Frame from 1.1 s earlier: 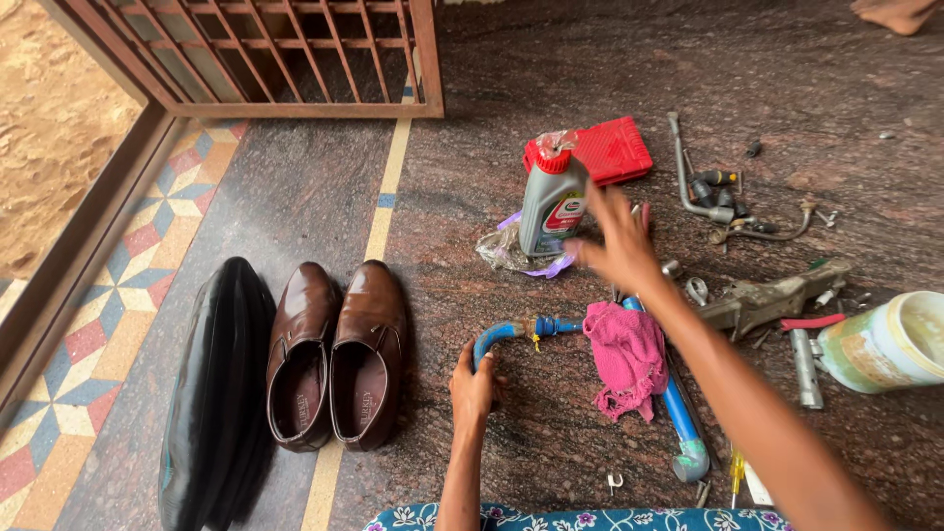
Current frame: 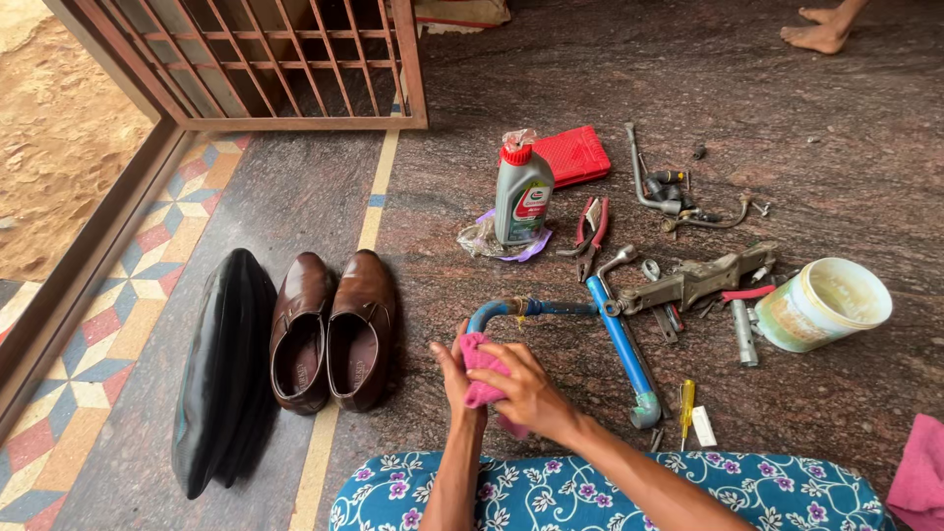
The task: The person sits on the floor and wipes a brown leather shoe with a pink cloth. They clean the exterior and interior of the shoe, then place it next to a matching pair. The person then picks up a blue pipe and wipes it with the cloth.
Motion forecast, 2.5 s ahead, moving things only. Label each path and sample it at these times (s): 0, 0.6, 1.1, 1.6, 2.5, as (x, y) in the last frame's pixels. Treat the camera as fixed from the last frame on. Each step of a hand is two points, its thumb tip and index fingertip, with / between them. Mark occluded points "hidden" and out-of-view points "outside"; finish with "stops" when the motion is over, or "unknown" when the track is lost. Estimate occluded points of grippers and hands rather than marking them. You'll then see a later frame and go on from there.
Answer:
pink cloth: (484, 372) (498, 319) (563, 332) (541, 329) (485, 316)
curved blue pipe: (509, 307) (483, 313) (504, 301) (511, 320) (548, 315)
left hand: (431, 348)/(466, 323) (485, 343)/(469, 316) (482, 337)/(467, 314) (502, 346)/(492, 313) (455, 320)/(473, 303)
right hand: (497, 398)/(474, 373) (514, 331)/(490, 295) (572, 332)/(558, 290) (560, 309)/(531, 290) (465, 327)/(463, 280)

